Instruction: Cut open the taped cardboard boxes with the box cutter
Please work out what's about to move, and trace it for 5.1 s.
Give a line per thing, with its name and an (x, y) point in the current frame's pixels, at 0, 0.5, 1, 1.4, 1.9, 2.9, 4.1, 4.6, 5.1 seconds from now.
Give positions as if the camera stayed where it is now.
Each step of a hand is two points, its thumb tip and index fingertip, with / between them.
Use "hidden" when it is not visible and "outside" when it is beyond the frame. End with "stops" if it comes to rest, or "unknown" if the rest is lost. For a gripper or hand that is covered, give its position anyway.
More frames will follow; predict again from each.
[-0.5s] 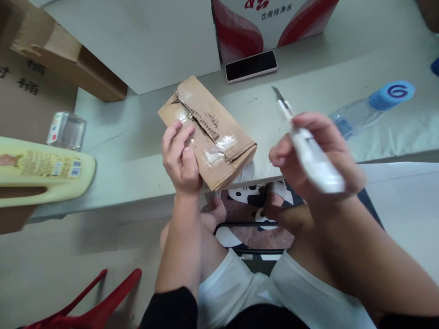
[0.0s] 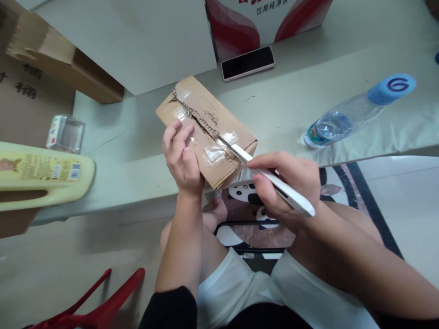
white box cutter: (268, 175) (256, 182) (277, 191) (280, 130) (263, 123) stops
taped brown cardboard box: (207, 133) (209, 133) (210, 133) (208, 133) (200, 134) (227, 127) (227, 128) (224, 145) (200, 132)
left hand: (186, 149)/(195, 128) (188, 149)/(195, 130) (187, 148)/(197, 131) (185, 146)/(194, 131) (154, 141)/(163, 137) (164, 135)/(175, 137) (163, 148)/(158, 137) unknown
right hand: (255, 176)/(247, 174) (242, 175)/(233, 177) (258, 179)/(255, 189) (275, 144)/(269, 125) (254, 157)/(248, 146) (251, 164)/(248, 145) (279, 130)/(272, 141) (281, 133)/(275, 146) (273, 131)/(269, 129)

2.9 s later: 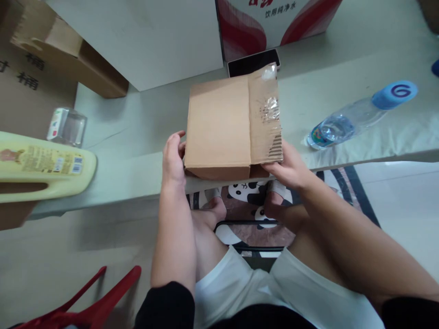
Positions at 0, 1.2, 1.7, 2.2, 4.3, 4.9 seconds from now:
taped brown cardboard box: (232, 126) (232, 127) (227, 144) (205, 130) outside hidden
left hand: (172, 131)/(181, 133) (170, 144)/(164, 133) unknown
right hand: (258, 162)/(253, 144) (285, 130)/(277, 140) (287, 132)/(280, 145) (280, 131)/(275, 128) outside/(396, 17) (270, 26)/(257, 29)

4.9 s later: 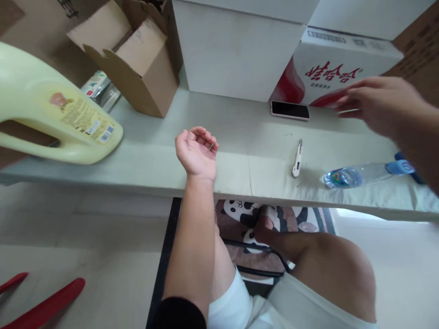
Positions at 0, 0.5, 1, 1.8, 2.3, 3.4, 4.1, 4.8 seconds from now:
taped brown cardboard box: (132, 62) (132, 62) (132, 62) (250, 167) (257, 174) (256, 134) (277, 155) (259, 158)
left hand: (181, 127)/(199, 133) (164, 139)/(176, 144) (156, 140)/(169, 143) (167, 131)/(196, 122) (259, 137)/(249, 120) unknown
right hand: (344, 98)/(343, 97) (147, 110)/(133, 98) (142, 98)/(127, 91) (285, 174)/(278, 162) (322, 192)/(330, 167) (316, 192)/(302, 169) (325, 183)/(315, 165) (316, 188)/(313, 175)

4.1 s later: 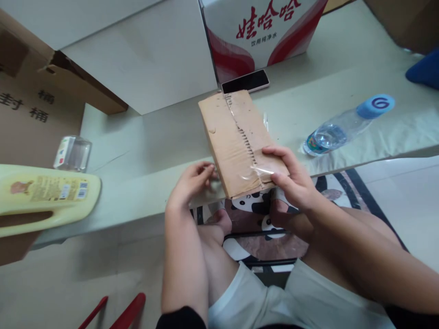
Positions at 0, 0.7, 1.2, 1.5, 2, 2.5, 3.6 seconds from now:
white box cutter: (266, 126) (266, 126) (266, 126) (266, 126) (266, 126) (266, 126) (309, 186)
taped brown cardboard box: (241, 144) (222, 158) (224, 156) (225, 156) (226, 157) stops
left hand: (215, 163)/(213, 167) (215, 164)/(219, 151) (214, 165)/(221, 153) (210, 165)/(223, 152) (213, 168)/(232, 158) stops
right hand: (270, 174)/(260, 153) (255, 186)/(250, 171) (244, 181)/(248, 171) (250, 178)/(249, 174) (253, 188)/(243, 186) (268, 154)/(263, 147) (307, 237)/(303, 224)

